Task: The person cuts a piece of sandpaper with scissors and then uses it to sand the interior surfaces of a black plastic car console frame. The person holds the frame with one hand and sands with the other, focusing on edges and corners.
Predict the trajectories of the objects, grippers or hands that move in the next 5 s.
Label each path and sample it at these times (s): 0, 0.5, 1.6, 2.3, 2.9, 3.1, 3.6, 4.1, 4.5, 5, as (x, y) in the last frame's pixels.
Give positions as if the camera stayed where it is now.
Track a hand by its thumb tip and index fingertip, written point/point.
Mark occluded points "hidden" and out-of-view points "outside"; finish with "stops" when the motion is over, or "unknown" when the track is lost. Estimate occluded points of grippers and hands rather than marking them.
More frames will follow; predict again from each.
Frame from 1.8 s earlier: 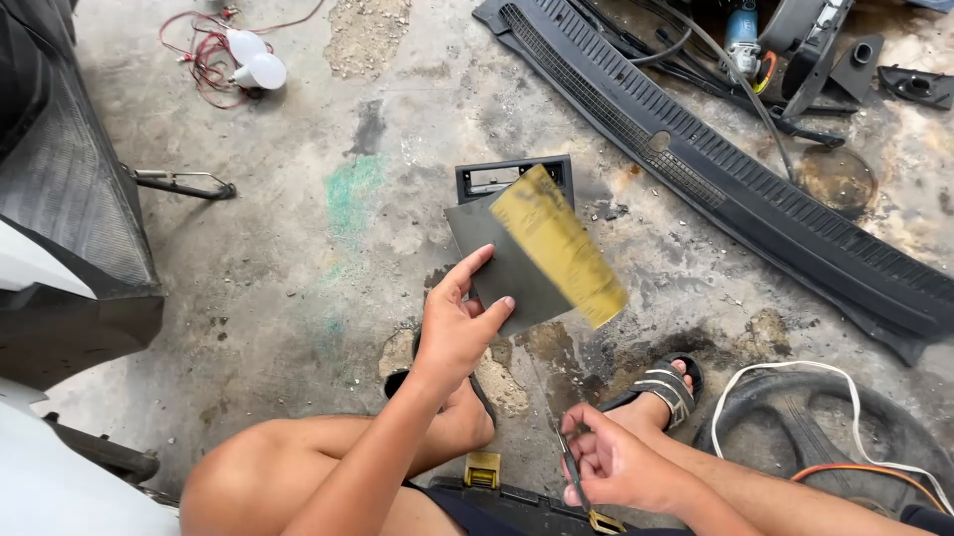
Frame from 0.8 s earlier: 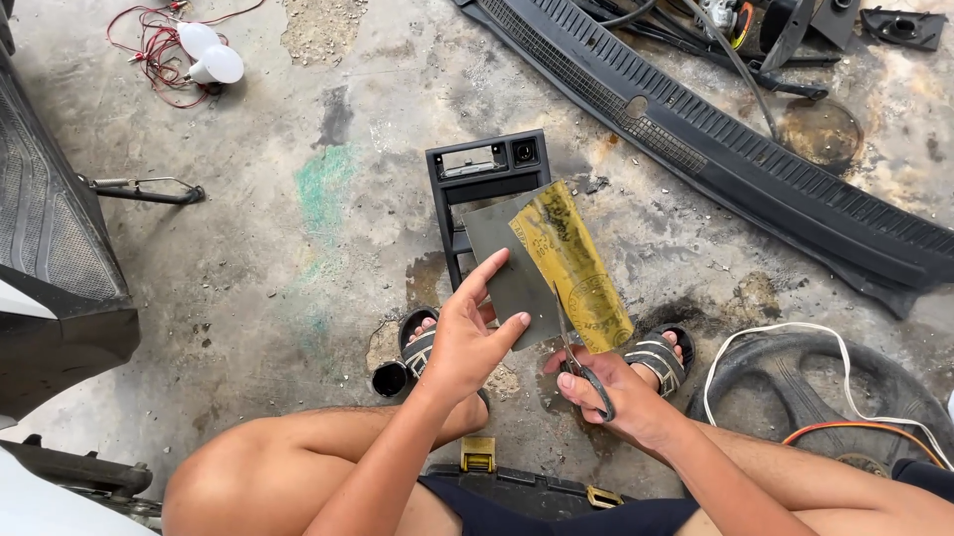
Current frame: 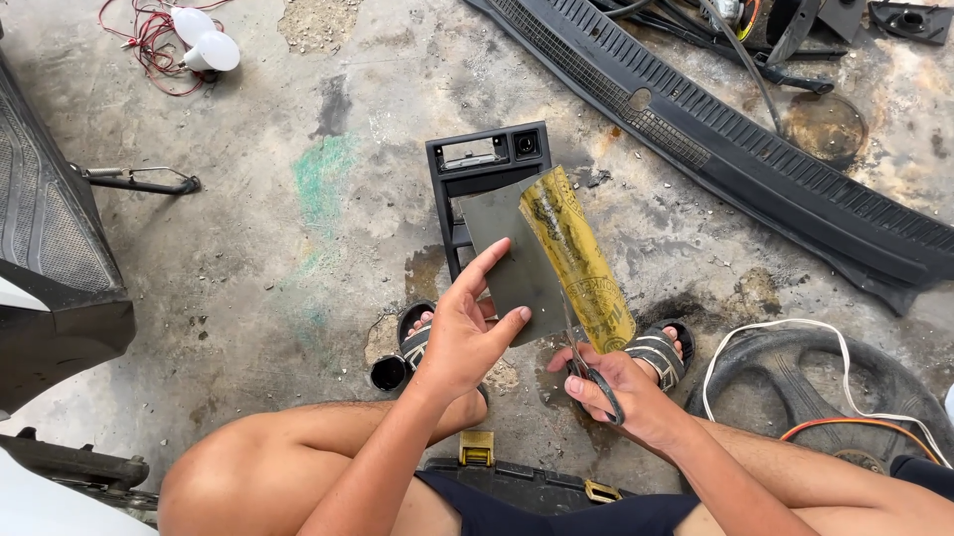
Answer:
large grey and yellow sandpaper sheet: (549, 259) (546, 266) (515, 275) (557, 296) (558, 294) (567, 289) (590, 291) (564, 308) stops
black-handled scissors: (583, 366) (584, 371) (610, 396) (599, 315) (555, 302) (552, 297) (580, 310) (537, 392) (534, 377) (548, 361)
left hand: (527, 309)/(509, 242) (528, 312)/(512, 245) (497, 309)/(482, 237) (537, 327)/(540, 279) (543, 330)/(542, 293) (553, 319)/(560, 289) (569, 323)/(573, 303) (526, 328)/(524, 311) (526, 331)/(522, 311) (523, 336)/(519, 316)
right hand: (564, 380)/(548, 377) (560, 384)/(553, 375) (608, 418)/(572, 422) (582, 292)/(573, 324) (532, 300)/(547, 295) (525, 303)/(548, 288) (551, 309)/(563, 292) (517, 390)/(523, 395) (522, 371)/(518, 373) (532, 361)/(532, 358)

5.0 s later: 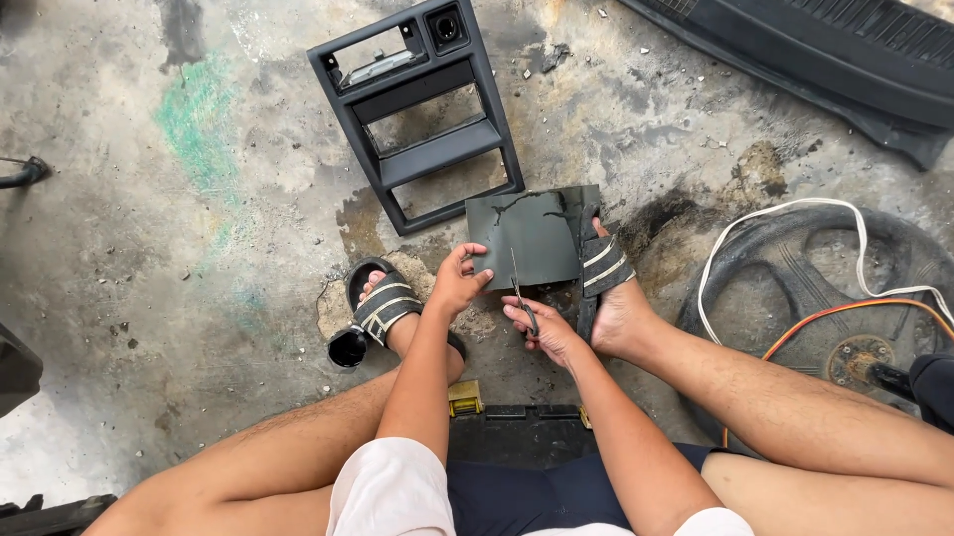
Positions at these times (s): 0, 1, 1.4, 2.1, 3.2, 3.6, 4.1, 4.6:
large grey and yellow sandpaper sheet: (534, 237) (532, 238) (533, 237) (533, 241) (533, 236) (537, 237) (537, 238) (570, 249)
black-handled scissors: (522, 301) (522, 296) (520, 298) (518, 292) (514, 274) (515, 270) (508, 256) (503, 251)
left hand: (492, 273)/(484, 250) (494, 276)/(485, 252) (495, 277)/(486, 252) (494, 283)/(484, 259) (495, 285)/(486, 261) (496, 288)/(486, 262) (494, 291)/(484, 265) (486, 306)/(481, 278)
right hand: (503, 307)/(505, 299) (507, 304)/(507, 296) (502, 307)/(503, 297) (498, 304)/(500, 301) (492, 281)/(504, 293) (496, 276)/(507, 289) (487, 265)/(496, 273) (485, 262)/(495, 268)

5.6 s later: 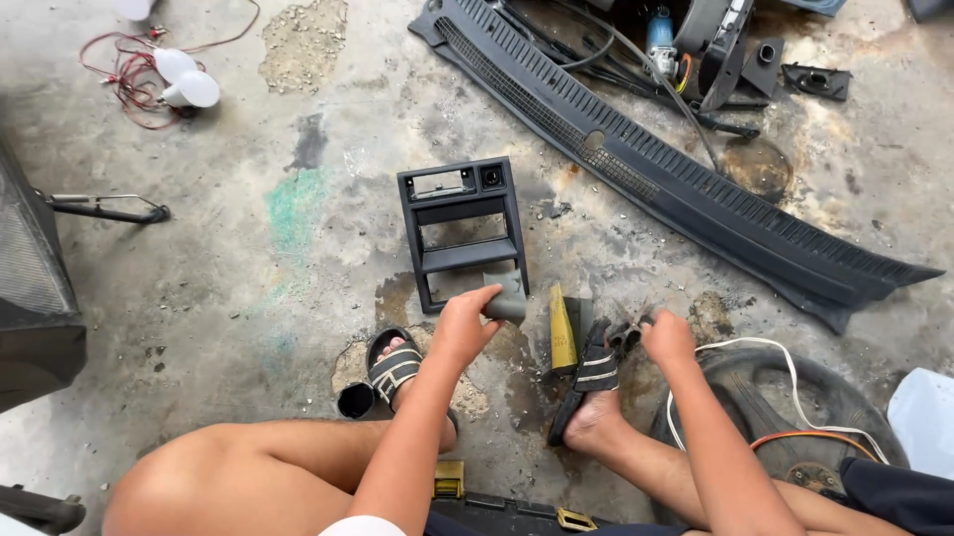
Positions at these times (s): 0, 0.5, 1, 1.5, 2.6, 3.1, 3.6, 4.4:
small grey sandpaper piece: (505, 296) (541, 297) (552, 302) (549, 307) (515, 295) (535, 283) (535, 309) (457, 355)
black-handled scissors: (628, 331) hidden hidden hidden (661, 325) stops
left hand: (498, 323)/(498, 284) (550, 311)/(544, 301) (545, 277)/(551, 288) (542, 274)/(547, 279) (498, 255)/(494, 281) (529, 234)/(526, 251) (514, 256)/(512, 272) (440, 220)/(534, 224)
right hand: (645, 324)/(656, 319) (551, 292)/(548, 289) (553, 298)/(548, 285) (553, 309)/(550, 296) (596, 217)/(607, 198) (558, 266)/(567, 246) (522, 295)/(535, 251) (499, 386)/(469, 347)

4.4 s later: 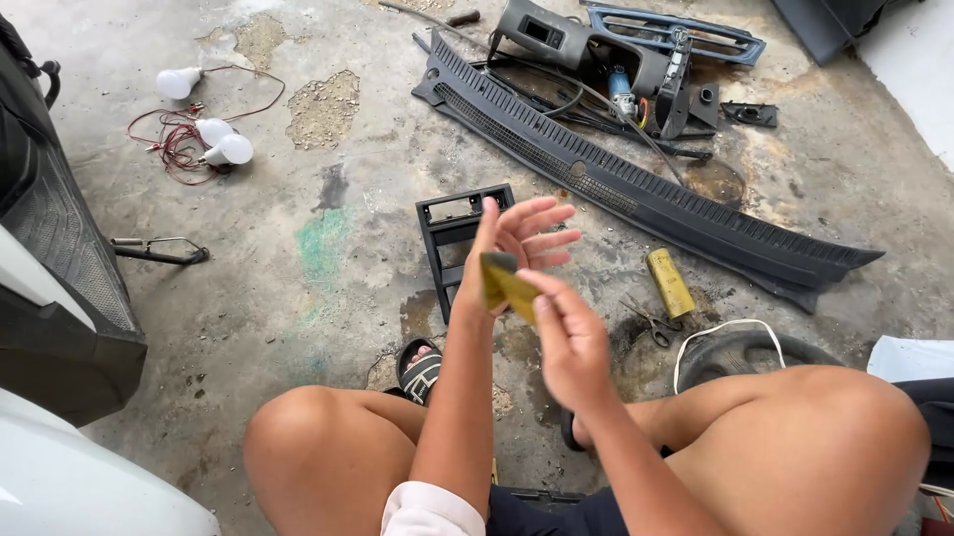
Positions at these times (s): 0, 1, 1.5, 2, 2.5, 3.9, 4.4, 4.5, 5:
small grey sandpaper piece: (511, 286) (573, 174) (534, 223) (544, 259) (535, 285) (540, 262) (602, 214) (590, 206) (541, 267)
black plastic console frame: (459, 250) (459, 250) (459, 250) (459, 250) (459, 250) (487, 241) (496, 257) (493, 255) (495, 310)
left hand: (485, 198)/(554, 197) (562, 171)/(565, 163) (526, 202)/(528, 200) (531, 270)/(532, 268) (520, 287)/(521, 289) (453, 245)/(452, 256) (469, 234)/(464, 255) (482, 230)/(466, 245) (503, 262)/(492, 284)
right hand: (545, 308)/(521, 277) (580, 180)/(571, 158) (534, 206)/(530, 212) (539, 252)/(541, 253) (529, 273)/(531, 277) (541, 254)/(539, 259) (609, 210)/(615, 208) (599, 201)/(599, 194) (540, 256)/(548, 261)

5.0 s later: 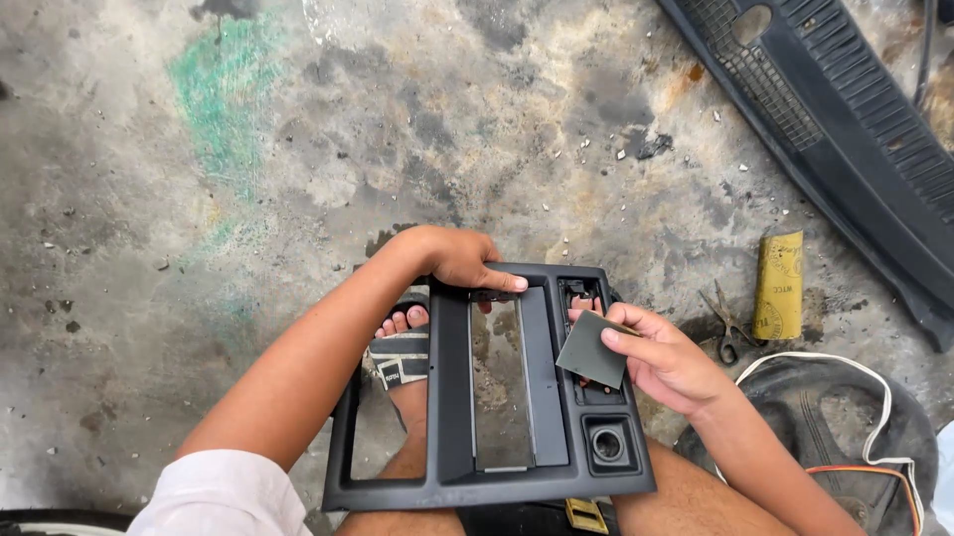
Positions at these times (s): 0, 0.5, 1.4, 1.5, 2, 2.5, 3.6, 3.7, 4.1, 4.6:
small grey sandpaper piece: (595, 350) (584, 317) (571, 318) (561, 322) (602, 312) (607, 282) (560, 321) (549, 323) (528, 326) (523, 332)
black plastic console frame: (492, 387) (494, 347) (485, 332) (477, 335) (478, 335) (479, 316) (482, 325) (478, 326) stops
left hand: (526, 286)/(498, 301) (506, 270)/(496, 253) (383, 285)/(377, 257) (377, 289)/(371, 257) (378, 290)/(374, 259) (385, 246)/(390, 232) (401, 251)/(407, 223) (397, 252)/(401, 223) (386, 267)/(388, 241) (398, 287)/(377, 265)
right hand: (600, 325)/(611, 339) (591, 304)/(594, 314) (581, 309)/(584, 316) (570, 313)/(576, 322) (617, 309)/(611, 313) (592, 281)/(594, 276) (580, 340)/(558, 325) (556, 357)/(543, 332) (537, 355)/(520, 334) (545, 351)/(514, 334)

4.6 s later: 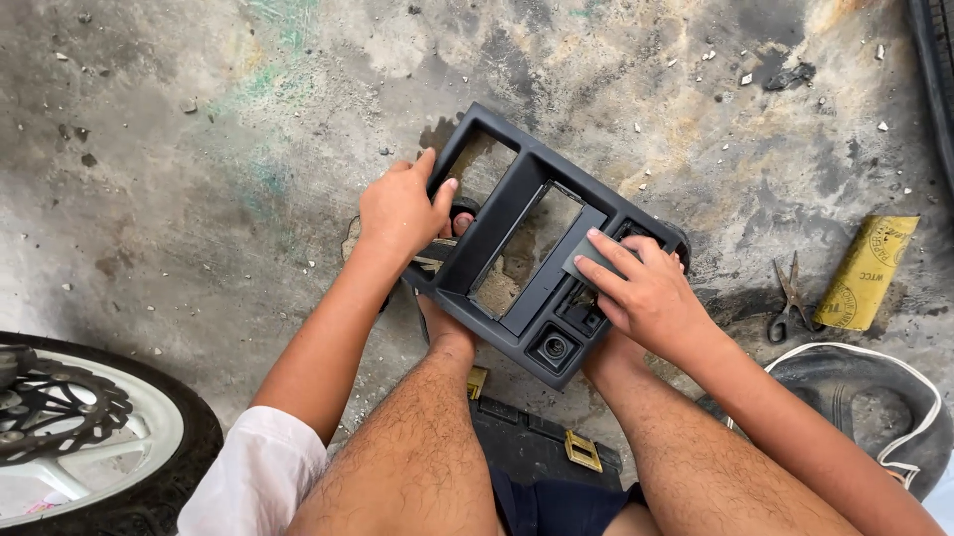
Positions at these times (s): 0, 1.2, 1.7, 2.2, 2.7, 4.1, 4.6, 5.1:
small grey sandpaper piece: (587, 262) (630, 240) (580, 284) (556, 308) (586, 270) (597, 248) (593, 261) (562, 302)
left hand: (453, 184)/(432, 155) (500, 206)/(516, 175) stops
right hand: (605, 287)/(578, 262) (642, 252)/(620, 230) (600, 303)/(566, 280) (578, 335)/(544, 303) (584, 311)/(556, 281) (611, 277)/(591, 244) (610, 289)/(584, 258) (577, 317)/(544, 294)

